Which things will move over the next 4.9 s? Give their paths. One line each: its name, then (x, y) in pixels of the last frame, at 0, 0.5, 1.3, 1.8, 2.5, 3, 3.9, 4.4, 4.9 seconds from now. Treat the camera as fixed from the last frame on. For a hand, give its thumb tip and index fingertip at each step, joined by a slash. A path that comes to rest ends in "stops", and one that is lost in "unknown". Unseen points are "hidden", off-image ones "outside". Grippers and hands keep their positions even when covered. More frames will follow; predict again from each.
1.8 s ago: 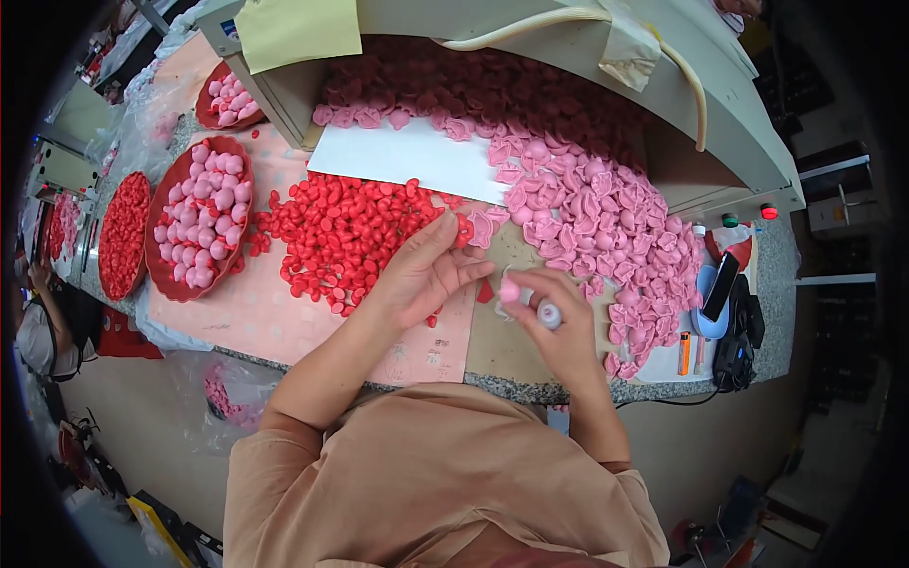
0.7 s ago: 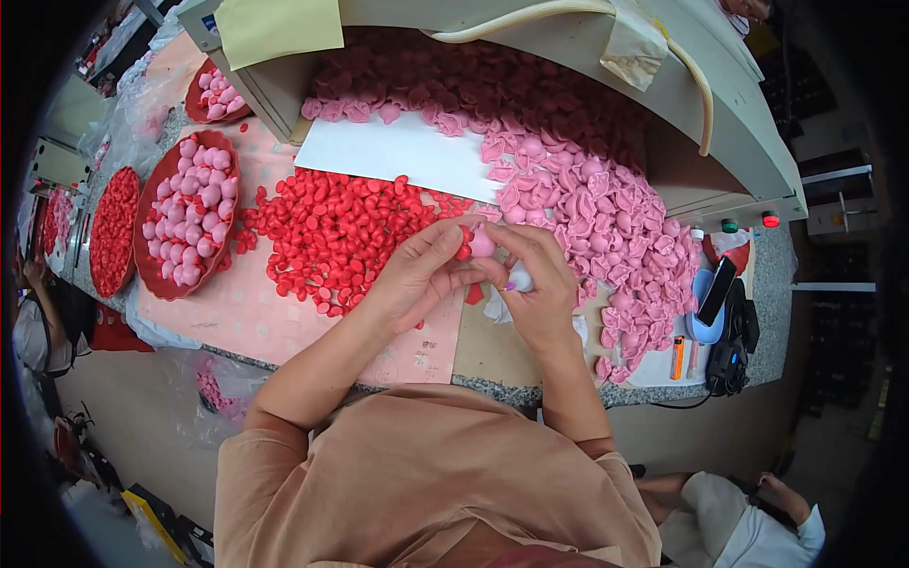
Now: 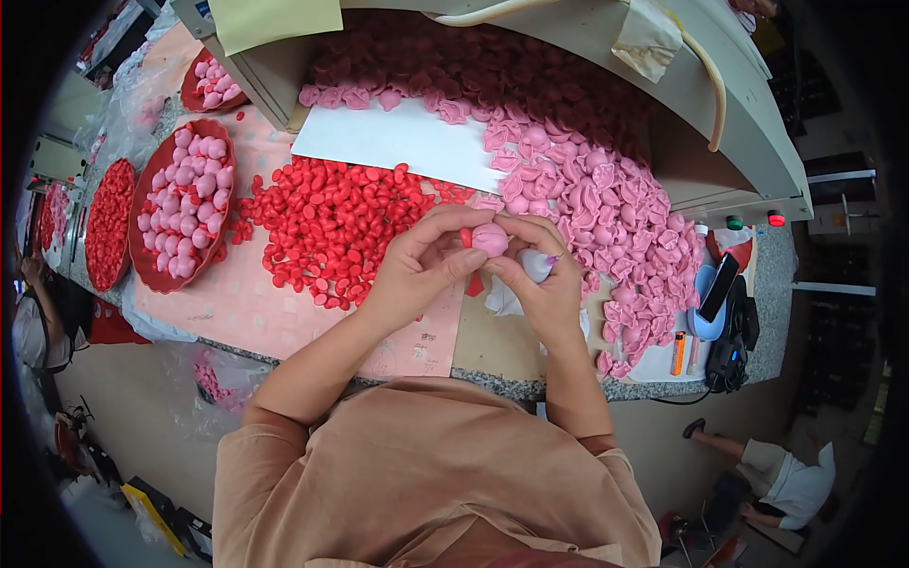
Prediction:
small glue bottle with purple nozzle: (537, 264) (532, 278) (529, 276) (513, 271) (498, 265) (522, 280) (534, 274) (533, 277) (528, 268)
round pink toy body with red feet: (487, 240) (488, 252) (471, 252) (448, 244) (448, 230) (475, 249) (476, 248) (471, 251) (484, 236)
left hand: (480, 256)/(490, 216) (473, 267)/(483, 236) (437, 263)/(453, 230) (420, 240)/(436, 222) (408, 221)/(426, 195) (447, 258)/(451, 238) (471, 273)/(473, 225) (475, 277)/(473, 229) (469, 251)/(477, 215)
right hand: (488, 267)/(500, 224) (484, 273)/(500, 231) (482, 276)/(485, 249) (468, 264)/(468, 242) (466, 261)/(471, 226) (474, 272)/(484, 236) (485, 270)/(494, 242) (483, 268)/(491, 252) (485, 260)/(498, 224)

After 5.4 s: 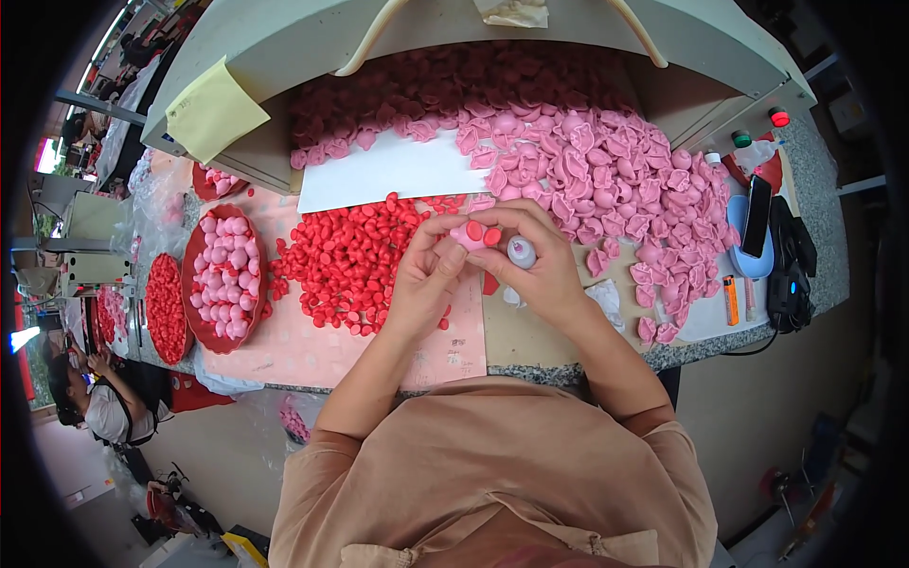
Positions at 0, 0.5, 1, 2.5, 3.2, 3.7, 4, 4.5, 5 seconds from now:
small glue bottle with purple nozzle: (521, 253) (520, 257) (526, 257) (547, 227) (548, 231) (546, 229) (547, 236) (533, 251) (524, 261)
round pink toy body with red feet: (473, 236) (472, 241) (476, 241) (496, 221) (501, 221) (498, 217) (499, 225) (481, 241) (469, 247)
left hand: (459, 250)/(461, 219) (458, 255)/(455, 229) (463, 258)/(458, 233) (485, 246)/(482, 218) (484, 245)/(485, 220) (482, 242)/(483, 217) (483, 247)/(483, 223) (470, 261)/(469, 219) (467, 262)/(466, 226)
right hand: (478, 259)/(479, 221) (476, 262)/(478, 227) (480, 264)/(481, 229) (511, 235)/(506, 204) (508, 231)/(509, 208) (506, 231)/(509, 208) (507, 235)/(506, 213) (486, 268)/(491, 229) (482, 266)/(480, 233)

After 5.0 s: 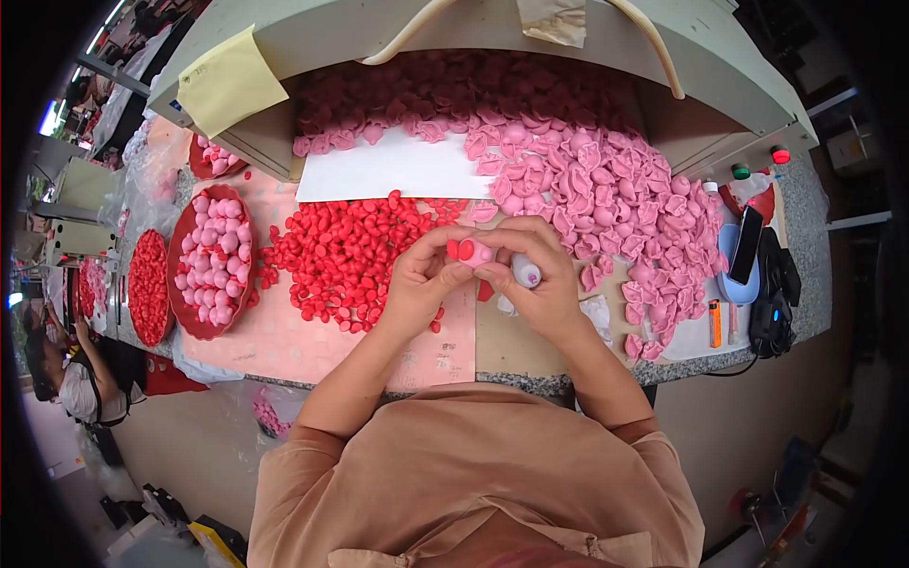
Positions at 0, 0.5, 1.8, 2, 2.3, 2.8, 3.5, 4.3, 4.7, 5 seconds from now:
small glue bottle with purple nozzle: (525, 271) (526, 269) (526, 247) (525, 247) (524, 247) (525, 249) (524, 251) (537, 243) (528, 249) (530, 247)
left hand: (468, 268)/(469, 232) (467, 258)/(473, 223) (460, 247)/(467, 212) (462, 249)/(471, 217) (463, 252)/(476, 220) (462, 253)/(474, 221) (462, 254)/(474, 219) (456, 242)/(476, 225) (455, 242)/(470, 218) (464, 247)/(473, 219)
right hand: (483, 273)/(485, 240) (486, 266)/(485, 240) (489, 247)/(479, 233) (489, 250)/(483, 235) (489, 250)/(484, 237) (486, 252)/(482, 237) (486, 256)/(482, 237) (497, 239)/(488, 221) (491, 247)/(484, 224) (494, 246)/(484, 231)

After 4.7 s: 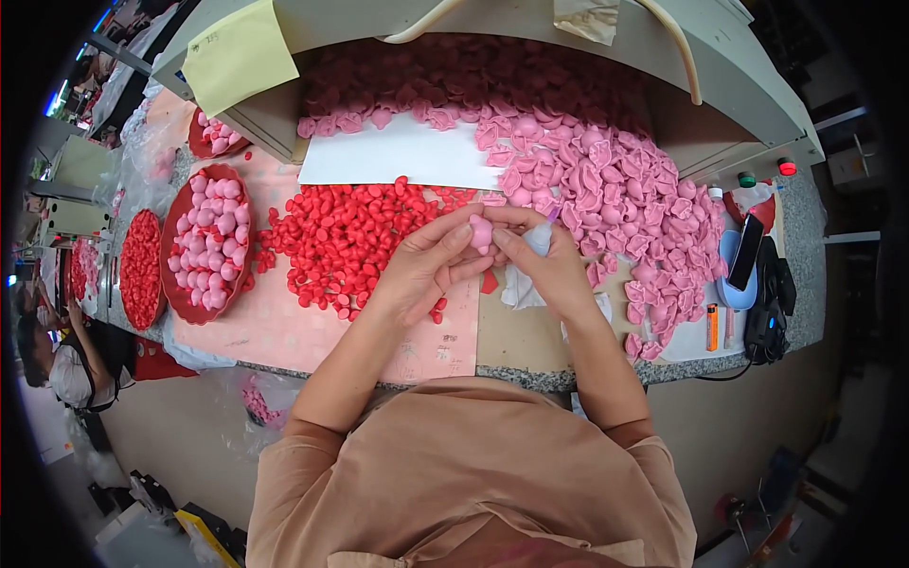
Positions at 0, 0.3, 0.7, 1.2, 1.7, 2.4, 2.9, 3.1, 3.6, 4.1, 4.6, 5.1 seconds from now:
small glue bottle with purple nozzle: (535, 241) (537, 239) (553, 247) (556, 233) (553, 246) (469, 257) (527, 236) (534, 236) (539, 233) (527, 243) (526, 245) (523, 252)
round pink toy body with red feet: (480, 233) (484, 230) (481, 220) (219, 224) hidden hidden hidden hidden hidden hidden hidden hidden
pink plastic half shell: hidden hidden hidden hidden hidden (387, 182) (450, 233) (452, 232) (452, 221) (470, 226) (472, 233) (474, 238)
red plastic feet piece: hidden hidden hidden hidden hidden hidden hidden (498, 219) (499, 224) (486, 230) (488, 235) (488, 241)
left hand: (462, 230)/(477, 207) (471, 235)/(480, 208) (469, 229)/(469, 208) (236, 225)/(215, 209) (444, 132)/(454, 113) (381, 185)/(394, 159) (480, 230)/(479, 229) (480, 228)/(477, 226) (452, 219)/(466, 198) (469, 232)/(472, 198) (467, 229)/(485, 209) (464, 233)/(484, 216)
right hand: (498, 237)/(491, 214) (502, 236)/(491, 221) (526, 228)/(509, 218) (561, 202)/(531, 190) (522, 227)/(518, 207) (465, 256)/(457, 236) (499, 220)/(493, 215) (501, 230)/(500, 210) (502, 231)/(498, 211) (490, 241)/(487, 218) (490, 247)/(480, 227) (485, 251)/(478, 232)

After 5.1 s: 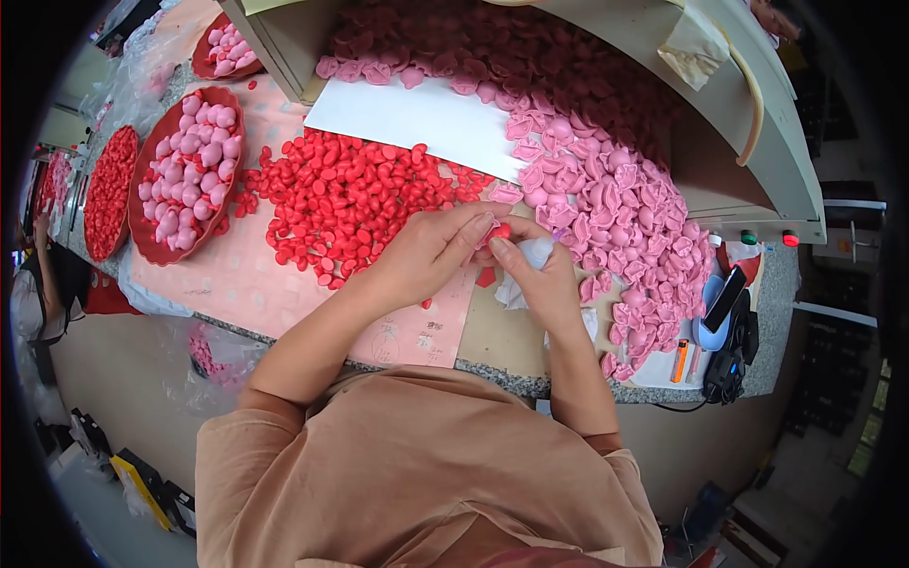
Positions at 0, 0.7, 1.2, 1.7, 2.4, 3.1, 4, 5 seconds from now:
small glue bottle with purple nozzle: (533, 253) (538, 252) (536, 252) (533, 250) (511, 264) (583, 221) (574, 243) (571, 244)
pink plastic half shell: (490, 227) (492, 228) (498, 227) (492, 227) (487, 205) (481, 201) (490, 231) hidden
red plastic feet piece: (500, 233) (504, 234) (513, 232) (510, 228) (487, 223) (464, 209) (474, 225) hidden
left hand: (484, 220)/(504, 207) (489, 219)/(510, 210) (496, 221)/(523, 215) (493, 219)/(526, 220) (474, 221)/(483, 184) (445, 177)/(487, 179) (466, 199)/(504, 210) unknown
right hand: (495, 243)/(489, 221) (499, 242)/(489, 230) (503, 237)/(490, 219) (503, 234)/(491, 224) (519, 228)/(493, 233) (594, 223)/(582, 216) (563, 247)/(578, 231) (554, 249)/(572, 233)

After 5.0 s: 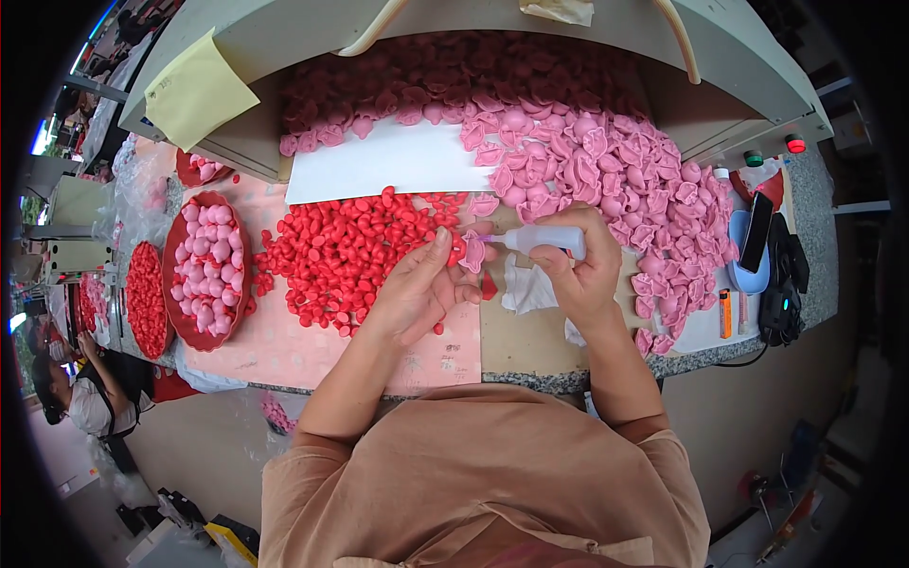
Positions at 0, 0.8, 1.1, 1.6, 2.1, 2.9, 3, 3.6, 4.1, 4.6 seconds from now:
pink plastic half shell: hidden (473, 251) (471, 251) (472, 250) (469, 248) (466, 227) (465, 223) stops
right hand: (526, 251)/(544, 228) (526, 257)/(549, 226) (526, 258)/(550, 225) (527, 257)/(549, 225) (526, 258)/(550, 225) (525, 255)/(553, 223) (524, 257)/(554, 223) (531, 256)/(561, 219) (527, 258)/(559, 220) (520, 262)/(553, 225)

